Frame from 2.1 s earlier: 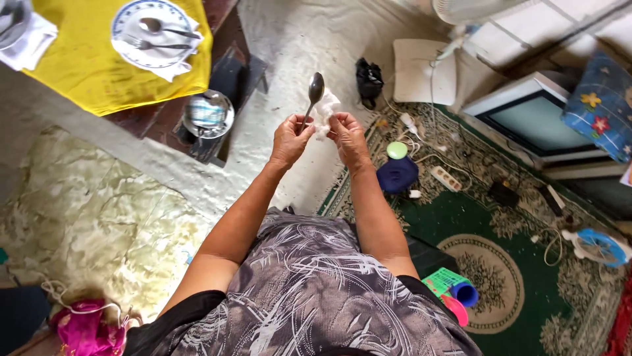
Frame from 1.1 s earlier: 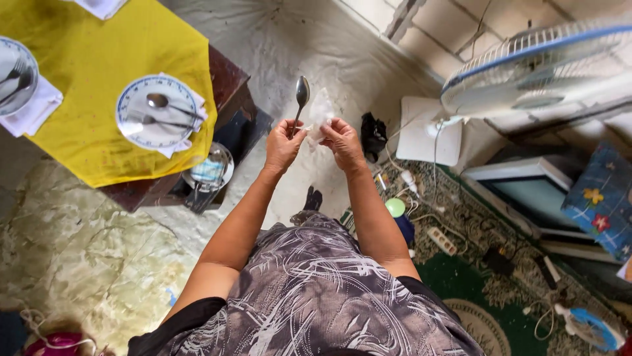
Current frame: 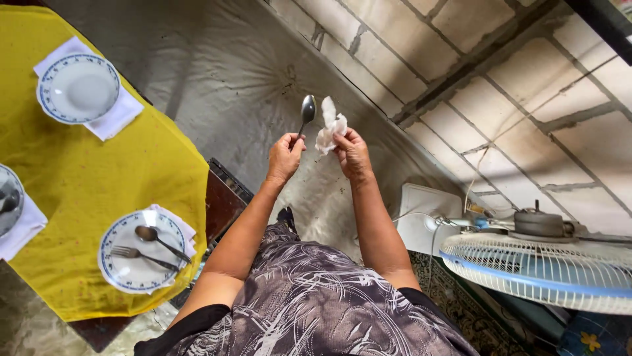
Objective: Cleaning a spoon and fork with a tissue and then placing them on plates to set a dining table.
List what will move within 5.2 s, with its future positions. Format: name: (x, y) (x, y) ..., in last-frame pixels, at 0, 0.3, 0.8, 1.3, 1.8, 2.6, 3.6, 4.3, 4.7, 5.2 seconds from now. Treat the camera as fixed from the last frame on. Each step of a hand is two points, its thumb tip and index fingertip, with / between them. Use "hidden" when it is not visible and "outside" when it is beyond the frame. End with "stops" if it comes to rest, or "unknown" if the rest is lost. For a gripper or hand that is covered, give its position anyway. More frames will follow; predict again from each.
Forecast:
metal spoon: (304, 122) (288, 92) (253, 73) (239, 28) (224, 25) (176, 10) (175, 6) (166, 9) (165, 19) (164, 25)
crumpled white tissue: (330, 129) (312, 79) (240, 46) outside outside outside outside outside (144, 4) (135, 3)
left hand: (301, 140)/(302, 138) (282, 111)/(285, 110) (250, 82)/(255, 81) (239, 40)/(243, 41) (225, 37)/(230, 38) (180, 27)/(183, 24) (179, 20)/(183, 16) (172, 31)/(173, 27) (171, 30)/(166, 28) (171, 40)/(169, 40)
right hand: (335, 134)/(335, 128) (316, 84)/(319, 78) (253, 53)/(253, 45) outside outside outside outside outside outside outside/(154, 0)

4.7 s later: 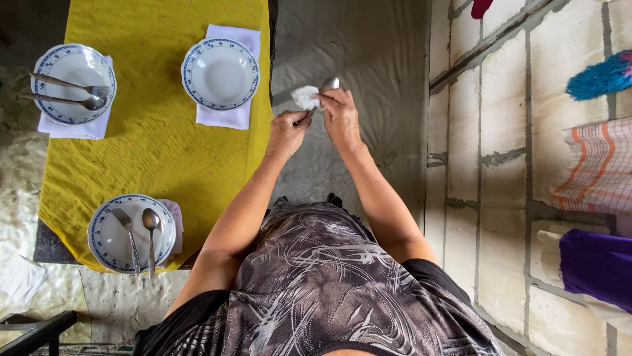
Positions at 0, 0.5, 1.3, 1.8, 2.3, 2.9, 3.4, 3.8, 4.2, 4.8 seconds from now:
metal spoon: (315, 107) (310, 108) (306, 102) (315, 112) (286, 97) (255, 100) (243, 91) (252, 64) (243, 60) (240, 61)
crumpled white tissue: (307, 97) (304, 85) (325, 78) (313, 77) (290, 92) (276, 112) (275, 102) (278, 71) (265, 60) (264, 44)
left hand: (310, 119)/(309, 112) (303, 123)/(303, 118) (300, 128)/(303, 126) (293, 117)/(297, 117) (277, 100)/(280, 104) (241, 101)/(246, 103) (229, 106)/(233, 108) (224, 99)/(225, 95) (225, 93)/(222, 88) (231, 101)/(229, 98)
right hand: (326, 101)/(318, 96) (322, 95)/(319, 96) (320, 84)/(325, 82) (309, 92)/(306, 93) (295, 109)/(297, 115) (285, 125)/(284, 124) (279, 115)/(280, 116) (282, 80)/(283, 82) (271, 66)/(272, 66) (268, 51)/(270, 51)

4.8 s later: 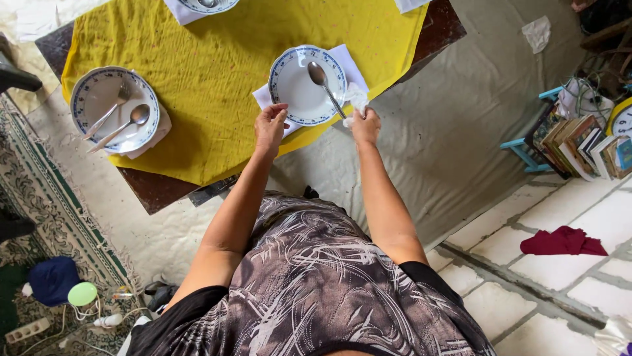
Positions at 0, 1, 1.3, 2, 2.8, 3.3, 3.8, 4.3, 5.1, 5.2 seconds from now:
crumpled white tissue: (357, 100) (215, 154) (153, 187) (44, 270) outside outside outside outside stops
left hand: (285, 110)/(287, 106) (207, 157)/(209, 153) (139, 193)/(145, 187) (41, 275)/(48, 270) outside outside outside outside outside outside
right hand: (354, 108)/(356, 108) (217, 145)/(209, 139) (154, 177)/(148, 173) (28, 259)/(29, 258) outside outside outside outside outside outside

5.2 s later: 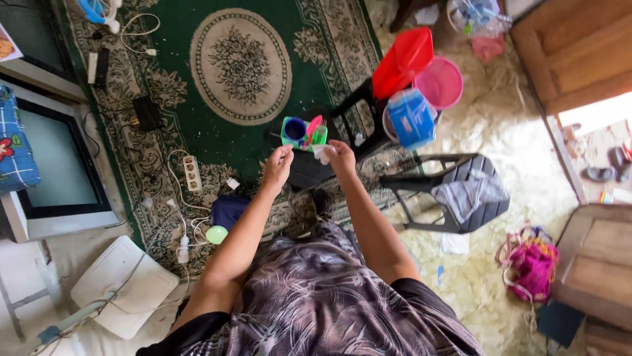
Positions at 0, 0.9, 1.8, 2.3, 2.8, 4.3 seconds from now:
crumpled white tissue: (322, 152) (318, 137) (309, 141) (275, 144) (243, 121) (239, 316)
metal fork: hidden hidden (291, 154) (260, 160) (243, 149) (261, 323)
left hand: (292, 152)/(292, 146) (300, 127)/(302, 127) (286, 155)/(287, 153) (261, 169)/(263, 169) (246, 164)/(249, 163) (272, 329)/(272, 326)
right hand: (326, 148)/(330, 141) (319, 130)/(320, 128) (313, 130)/(310, 134) (278, 133)/(272, 130) (248, 115)/(242, 105) (233, 317)/(226, 314)

